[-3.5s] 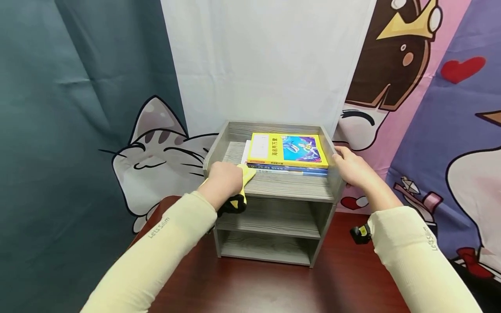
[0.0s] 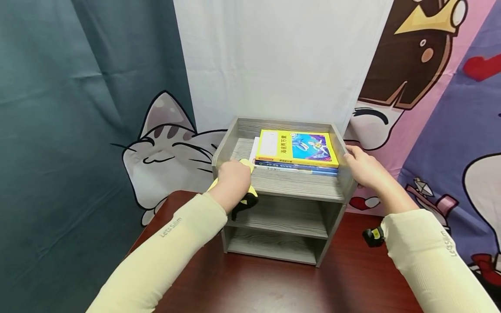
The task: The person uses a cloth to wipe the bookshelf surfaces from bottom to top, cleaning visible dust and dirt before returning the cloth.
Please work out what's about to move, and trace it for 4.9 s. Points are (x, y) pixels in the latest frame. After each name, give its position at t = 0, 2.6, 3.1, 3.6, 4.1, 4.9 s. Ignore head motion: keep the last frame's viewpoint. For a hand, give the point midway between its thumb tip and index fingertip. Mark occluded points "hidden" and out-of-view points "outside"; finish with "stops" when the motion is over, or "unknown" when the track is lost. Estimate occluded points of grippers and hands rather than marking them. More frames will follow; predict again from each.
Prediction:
yellow cloth with black trim: (246, 190) (232, 186) (228, 164) (222, 182) (231, 159) (225, 174)
left hand: (241, 176) (218, 154) (219, 162) (219, 162) (220, 160) (223, 146)
right hand: (347, 148) (229, 167) (231, 148) (223, 160) (233, 144) (224, 170)

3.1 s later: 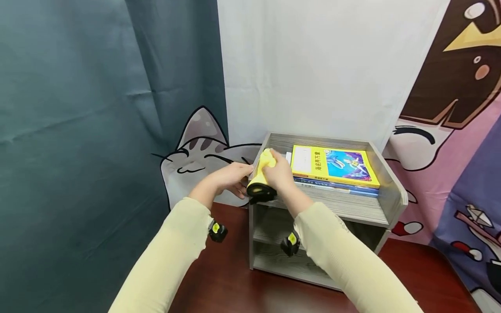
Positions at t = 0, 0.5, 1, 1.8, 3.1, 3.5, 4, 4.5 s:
yellow cloth with black trim: (262, 177) (257, 195) (265, 172) (260, 187) (272, 158) (271, 157) (273, 153) (273, 160)
left hand: (255, 174) (255, 174) (256, 172) (259, 158) stops
right hand: (267, 160) (259, 172) (268, 157) (259, 182) (272, 156) (271, 146) (270, 143) (272, 149)

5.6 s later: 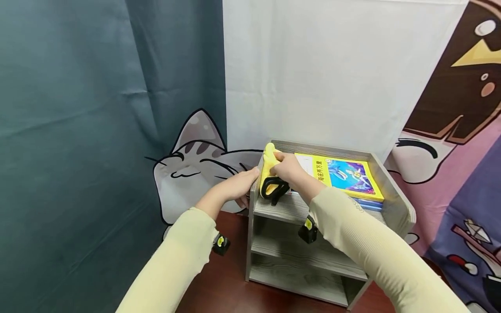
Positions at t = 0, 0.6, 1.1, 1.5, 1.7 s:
yellow cloth with black trim: (270, 175) (266, 193) (267, 201) (288, 145) (295, 127)
right hand: (271, 163) (267, 182) (267, 190) unknown

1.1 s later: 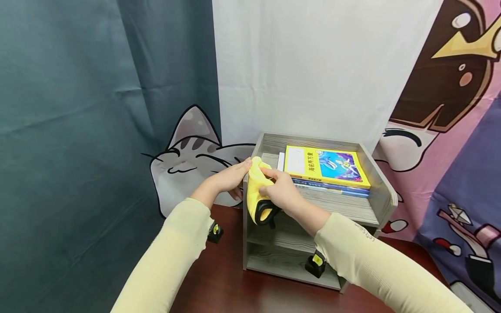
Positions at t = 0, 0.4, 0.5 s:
yellow cloth with black trim: (259, 191) (278, 138) (285, 121)

